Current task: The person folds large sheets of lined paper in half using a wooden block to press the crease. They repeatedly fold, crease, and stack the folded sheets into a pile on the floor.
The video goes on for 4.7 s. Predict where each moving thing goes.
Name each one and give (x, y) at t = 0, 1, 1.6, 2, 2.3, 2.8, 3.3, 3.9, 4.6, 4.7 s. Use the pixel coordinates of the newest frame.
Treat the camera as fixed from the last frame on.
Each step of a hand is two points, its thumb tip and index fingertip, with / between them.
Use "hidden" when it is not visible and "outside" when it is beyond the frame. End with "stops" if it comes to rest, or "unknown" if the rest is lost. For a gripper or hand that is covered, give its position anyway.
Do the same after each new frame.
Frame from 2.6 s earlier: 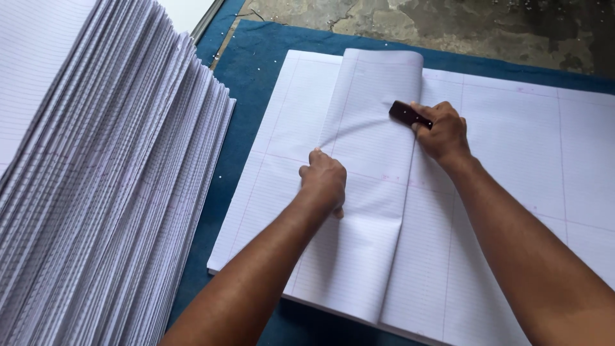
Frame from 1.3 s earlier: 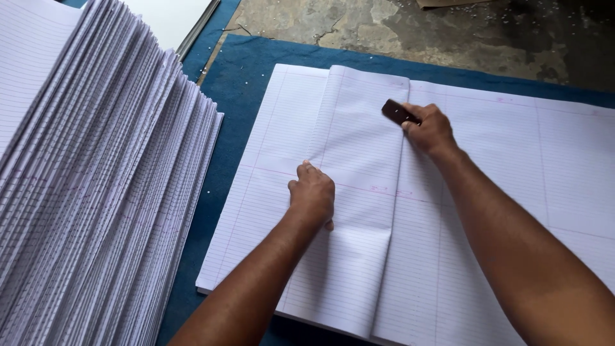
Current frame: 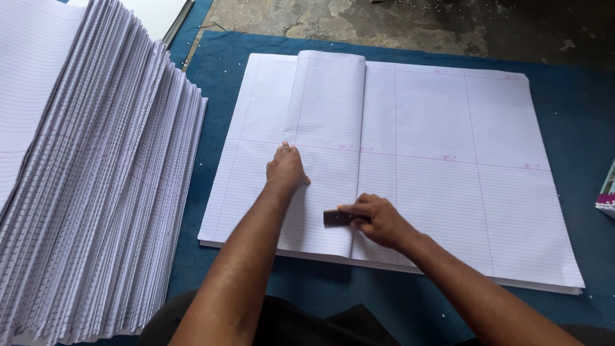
dark brown wooden block: (346, 218) (359, 233) (506, 193) (579, 219) (580, 232) (584, 237) (589, 242) stops
sheaf of large lined paper: (324, 154) (324, 152) (319, 153) (317, 155) (312, 153) (323, 152) (408, 132) (376, 168) (357, 163) (351, 162)
left hand: (309, 183)/(293, 146) (355, 192)/(336, 173) (356, 205)/(341, 170) (353, 193)/(342, 156) (349, 178)/(336, 144) (343, 152)/(338, 139) (383, 117)/(379, 99) (342, 162)/(329, 152) (323, 170)/(311, 148) (315, 164)/(308, 141)
right hand: (353, 223)/(339, 209) (369, 237)/(350, 225) (503, 188)/(492, 173) (580, 218)/(584, 203) (591, 234)/(588, 221) (539, 192)/(548, 177) (443, 169)/(439, 175) (404, 191)/(403, 196) (377, 195)/(386, 177) (371, 192)/(380, 175)

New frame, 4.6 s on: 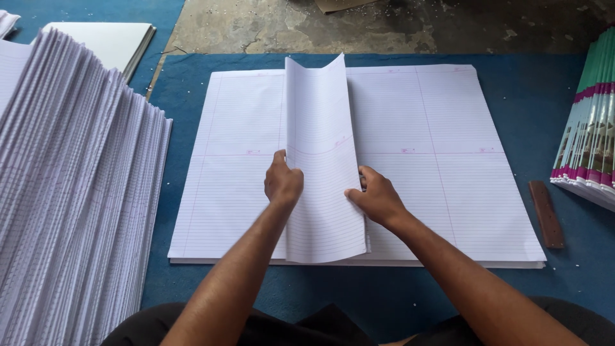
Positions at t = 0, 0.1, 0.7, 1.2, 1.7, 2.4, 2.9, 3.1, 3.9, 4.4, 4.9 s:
sheaf of large lined paper: (323, 163) (316, 162) (204, 129) outside outside outside outside outside outside outside hidden
left hand: (294, 174)/(281, 154) (285, 168)/(277, 147) (181, 116)/(172, 92) outside outside outside outside outside (258, 123)/(256, 121) (359, 196)/(355, 185) (420, 223)/(418, 211)
right hand: (346, 192)/(354, 174) (339, 190)/(347, 173) (244, 158)/(258, 135) (51, 165)/(83, 123) outside outside/(17, 202) outside/(37, 185) (27, 219)/(75, 174) (288, 177)/(302, 175) (447, 192)/(456, 184) (513, 223)/(523, 227)

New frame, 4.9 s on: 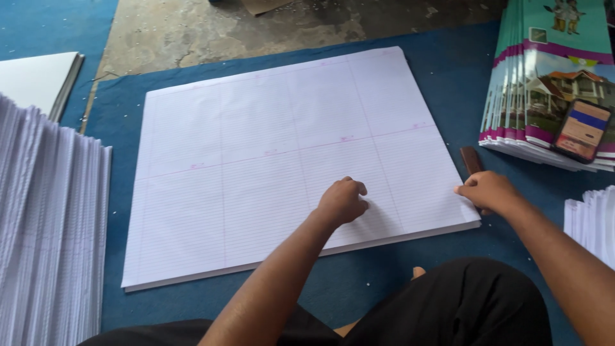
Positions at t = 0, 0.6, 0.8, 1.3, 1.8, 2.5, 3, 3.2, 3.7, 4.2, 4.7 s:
left hand: (366, 206)/(364, 194) (397, 210)/(395, 199) (405, 207)/(402, 197) (426, 172)/(417, 170) (408, 144)/(404, 150) (376, 116)/(386, 123) (385, 109)/(383, 118) (411, 111)/(384, 115) (410, 113)/(384, 113) (410, 113)/(409, 114) (414, 117)/(408, 117)
right hand: (454, 190)/(466, 192) (457, 194)/(466, 190) (457, 195)/(466, 193) (470, 204)/(467, 217) (446, 216)/(462, 228) (460, 223)/(477, 224) (461, 226)/(475, 227) stops

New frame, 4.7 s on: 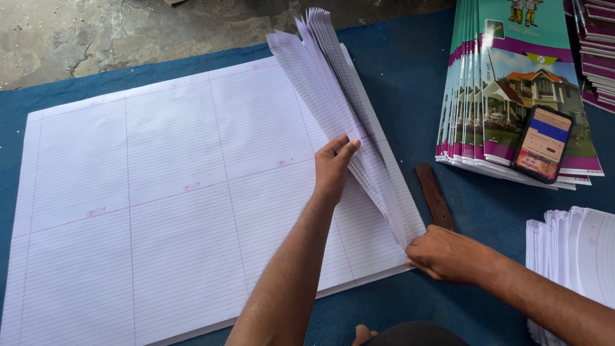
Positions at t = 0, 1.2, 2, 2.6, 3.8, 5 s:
sheaf of large lined paper: (219, 184) (220, 184) (220, 181) (215, 179) (245, 178) (184, 183)
left hand: (358, 141)/(354, 136) (347, 141)/(351, 150) (352, 138)/(336, 121) (369, 135)/(361, 148) (184, 211)/(173, 215) (37, 239)/(29, 241)
right hand: (408, 267)/(423, 267) (400, 252)/(435, 248) (388, 152)/(386, 162) (386, 156)/(392, 164) (264, 213)/(280, 170) (199, 228)/(214, 176)

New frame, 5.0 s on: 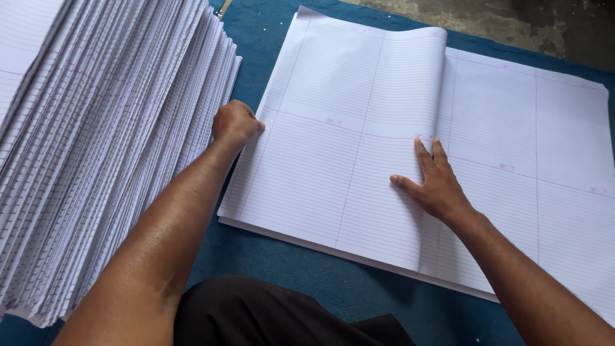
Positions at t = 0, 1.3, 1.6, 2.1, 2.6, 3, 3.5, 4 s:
dark brown wooden block: outside outside outside outside outside outside outside (549, 177)
left hand: (264, 126)/(255, 124) (256, 122)/(255, 116) (306, 132)/(311, 134) (370, 182)/(370, 136) (367, 181)/(370, 135) (363, 183)/(367, 133) (362, 183)/(367, 132) (367, 181)/(371, 131)
right hand: (392, 180)/(419, 142) (396, 163)/(423, 136) (393, 162)/(421, 135) (394, 165)/(425, 139) (526, 189)/(535, 174) outside outside (529, 181)/(526, 172)

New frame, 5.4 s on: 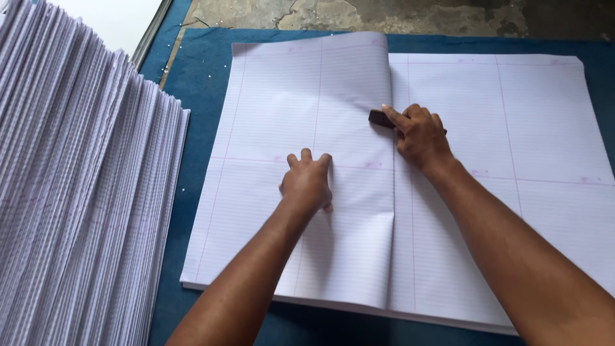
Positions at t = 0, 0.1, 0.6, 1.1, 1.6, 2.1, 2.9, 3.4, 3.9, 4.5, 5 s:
dark brown wooden block: (394, 121) (394, 108) (394, 63) (393, 63) (392, 130) (391, 214) (401, 296) (456, 211) (497, 216) (504, 226) (504, 226)
left hand: (329, 211)/(330, 163) (329, 211)/(330, 163) (327, 212)/(328, 165) (324, 210)/(329, 167) (330, 214)/(324, 169) (330, 205)/(313, 187) (329, 202)/(308, 192) (329, 203)/(306, 192) (330, 203)/(308, 192) (332, 203)/(309, 193) (311, 188)/(293, 172)
right hand: (400, 128)/(382, 110) (399, 116)/(383, 98) (400, 78)/(403, 51) (397, 78)/(401, 52) (394, 138)/(384, 114) (397, 215)/(377, 192) (408, 291)/(383, 274) (451, 213)/(453, 186) (498, 215)/(499, 200) (386, 186)/(406, 172) (387, 172)/(382, 184)

